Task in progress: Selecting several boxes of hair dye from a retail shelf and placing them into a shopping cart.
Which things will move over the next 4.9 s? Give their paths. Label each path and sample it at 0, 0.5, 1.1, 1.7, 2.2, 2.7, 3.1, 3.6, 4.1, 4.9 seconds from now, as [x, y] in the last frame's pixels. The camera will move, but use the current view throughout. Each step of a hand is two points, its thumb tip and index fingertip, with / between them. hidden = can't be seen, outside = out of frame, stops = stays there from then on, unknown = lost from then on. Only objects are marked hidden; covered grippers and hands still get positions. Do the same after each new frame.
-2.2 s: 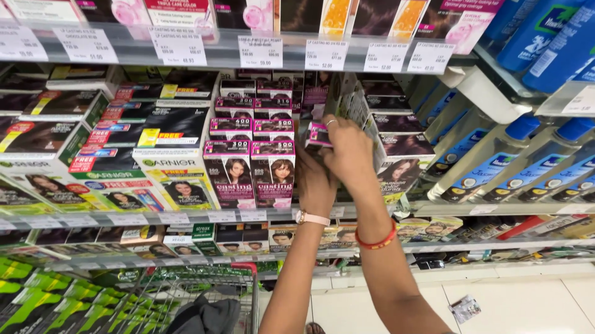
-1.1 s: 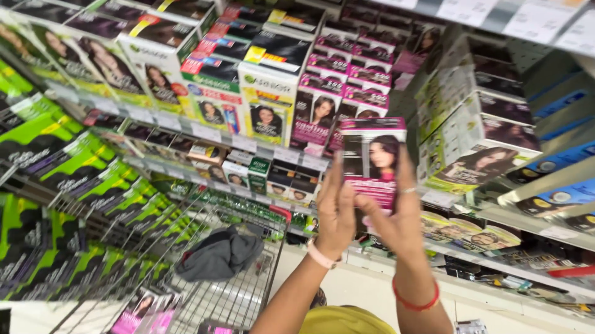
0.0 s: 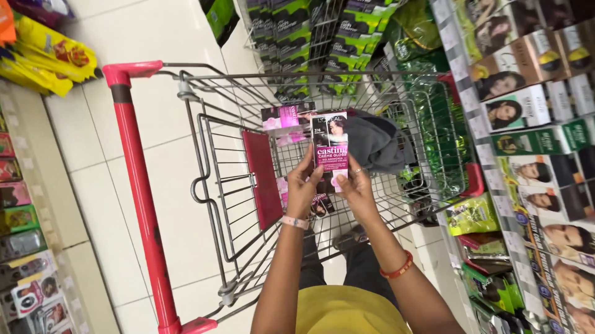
pink Casting hair dye box (shade 316): [331, 153] [314, 170] [317, 165] [331, 158] [334, 173] [335, 172] [334, 179] [333, 198] stops
left hand: [323, 167]/[312, 145] [310, 177]/[303, 164] [314, 173]/[306, 158] [320, 165]/[323, 161] [327, 206]/[322, 178] [321, 200]/[318, 171] [318, 205]/[327, 197] [317, 215]/[326, 201] [361, 213]/[372, 195] outside
right hand: [338, 175]/[346, 152] [323, 182]/[325, 166] [327, 180]/[332, 160] [323, 177]/[330, 160] [332, 188]/[346, 164] [334, 186]/[346, 152] [336, 189]/[347, 155] [339, 198]/[351, 183] [368, 209]/[373, 197] outside

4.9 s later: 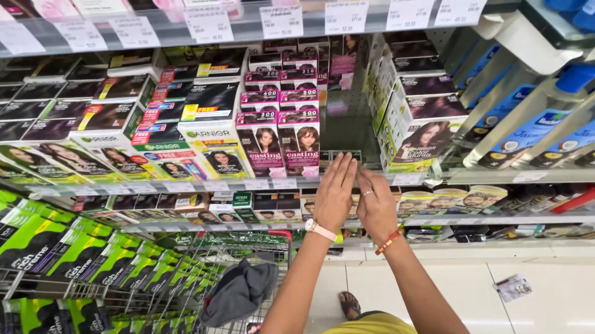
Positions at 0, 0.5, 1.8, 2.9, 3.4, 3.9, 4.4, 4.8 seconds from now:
pink Casting hair dye box (shade 400): [342, 61] [342, 61] [341, 74] [357, 153] [304, 254] outside outside outside
left hand: [344, 186]/[353, 160] [343, 138]/[337, 112] [351, 143]/[337, 130] [387, 187]/[330, 138] [302, 261]/[275, 237] outside outside outside
right hand: [365, 192]/[358, 173] [353, 141]/[349, 123] [353, 64]/[352, 50] [375, 126]/[375, 99] [331, 252]/[326, 221] outside/[260, 306] outside/[243, 323] outside/[252, 323]

